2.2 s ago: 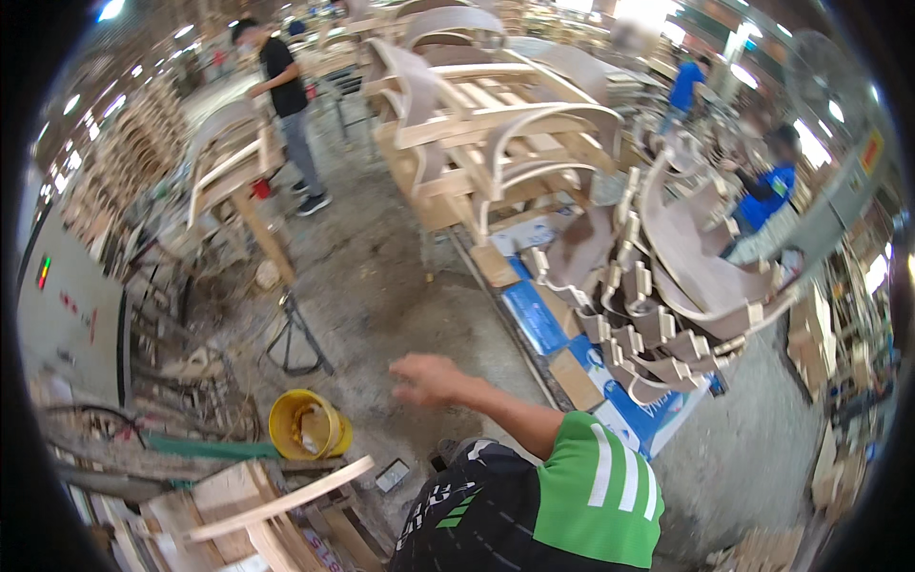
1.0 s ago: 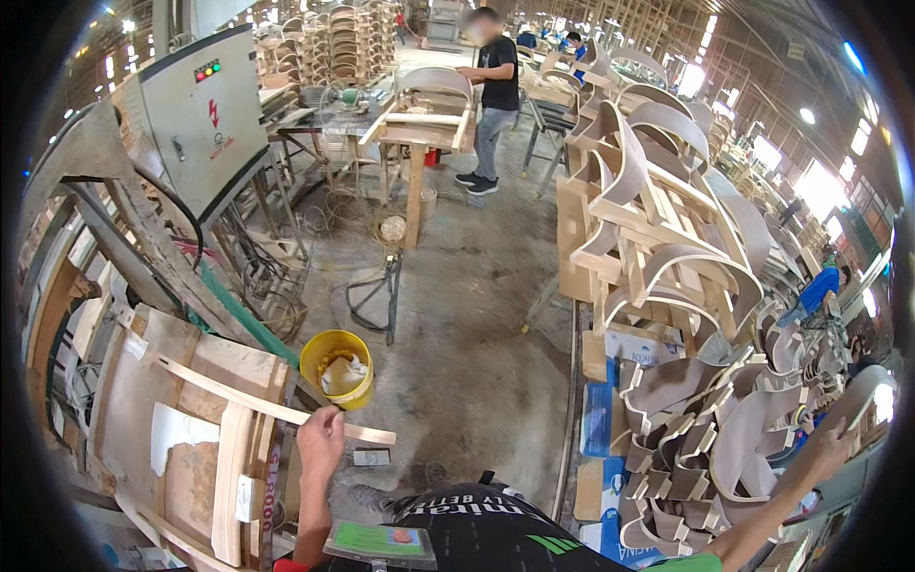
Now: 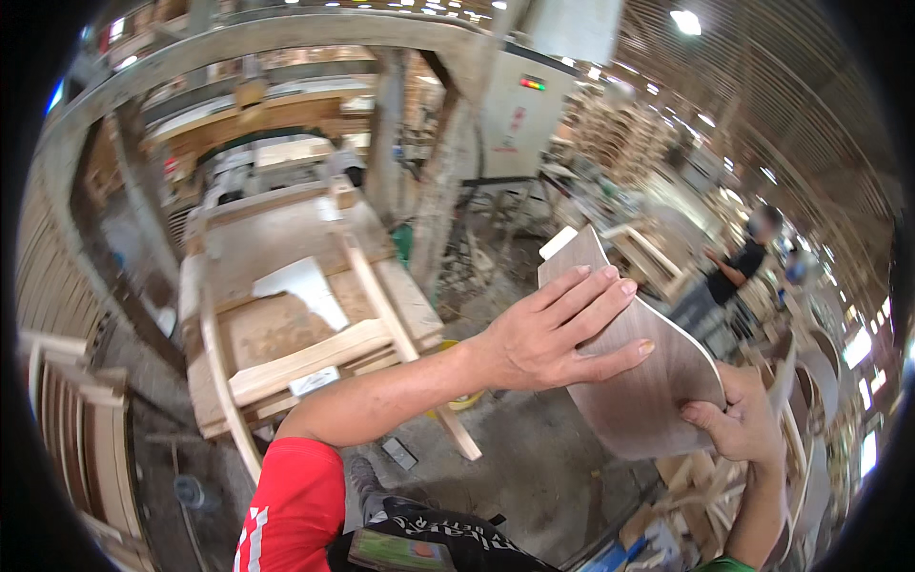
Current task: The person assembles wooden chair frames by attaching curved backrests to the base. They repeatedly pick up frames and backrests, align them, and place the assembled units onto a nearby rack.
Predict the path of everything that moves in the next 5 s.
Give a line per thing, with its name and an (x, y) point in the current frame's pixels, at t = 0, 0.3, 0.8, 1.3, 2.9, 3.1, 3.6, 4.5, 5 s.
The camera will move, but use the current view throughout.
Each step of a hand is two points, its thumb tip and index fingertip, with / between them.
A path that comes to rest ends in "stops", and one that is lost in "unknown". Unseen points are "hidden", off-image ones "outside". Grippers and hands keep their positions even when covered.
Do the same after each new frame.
curved wooden backrest panel: (640, 375) (546, 331) (414, 207) (281, 205) (274, 237) (273, 240) (269, 233) (267, 229) (263, 208)
left hand: (602, 346)/(640, 340) (496, 239)/(510, 219) (286, 217)/(288, 205) (195, 276)/(183, 254) (197, 282)/(184, 267) (196, 286)/(184, 267) (198, 284)/(188, 265) (208, 351)/(191, 341) (259, 488)/(288, 502)
right hand: (687, 412)/(690, 387) (603, 305)/(600, 275) (520, 341)/(547, 301) (389, 210)/(389, 195) (350, 222)/(354, 205) (353, 229)/(357, 211) (365, 229)/(365, 210) (401, 340)/(407, 318) (448, 404)/(452, 417)

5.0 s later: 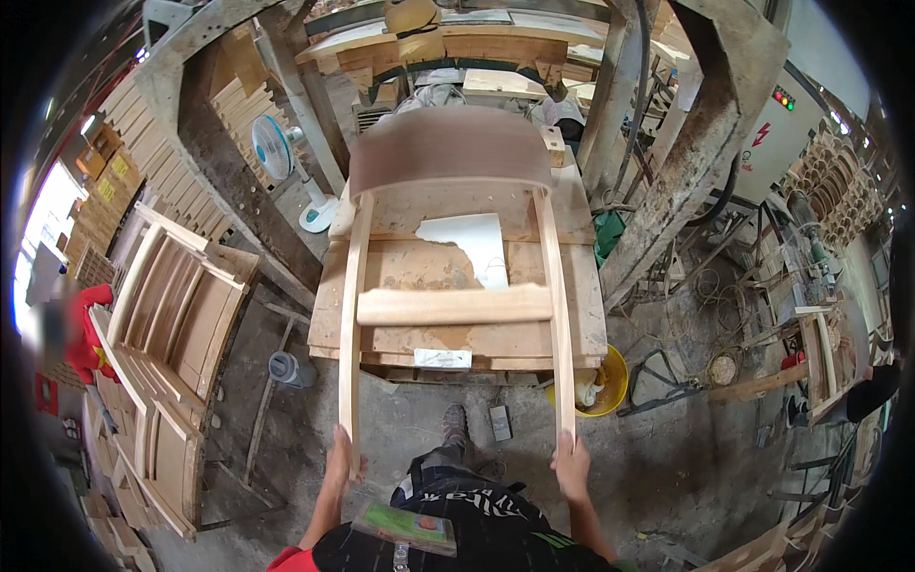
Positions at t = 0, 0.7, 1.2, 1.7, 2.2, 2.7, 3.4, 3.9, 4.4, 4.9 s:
curved wooden backrest panel: (450, 146) (453, 102) (441, 89) (439, 96) (439, 100) (440, 102) (448, 112) (451, 111) (455, 110) (460, 111)
light wooden chair frame: (455, 306) (459, 240) (457, 209) stops
left hand: (336, 425)/(359, 440) (343, 348)/(355, 364) (350, 305)/(362, 325) stops
right hand: (565, 433)/(560, 444) (567, 357)/(561, 372) (567, 316)/(564, 332) stops

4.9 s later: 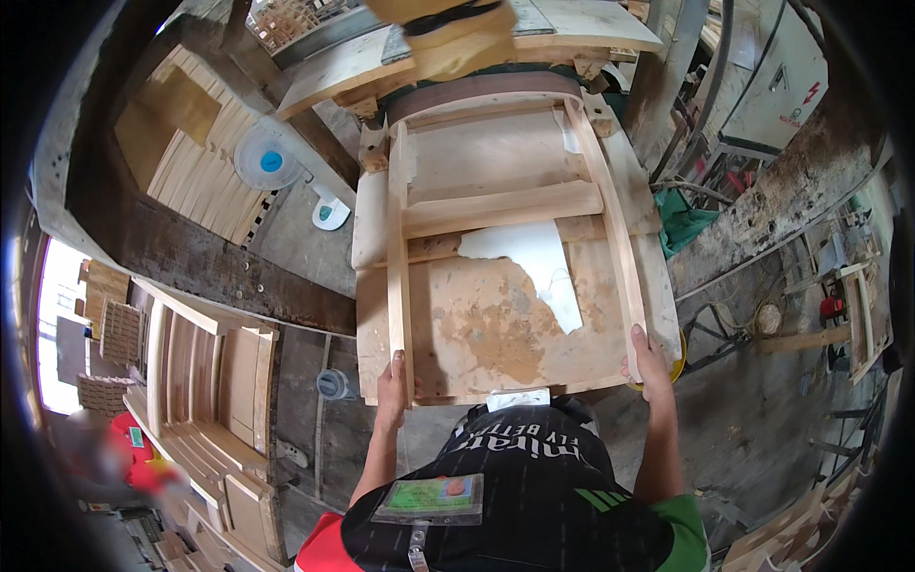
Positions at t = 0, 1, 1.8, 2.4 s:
curved wooden backrest panel: (482, 89) (502, 85) stops

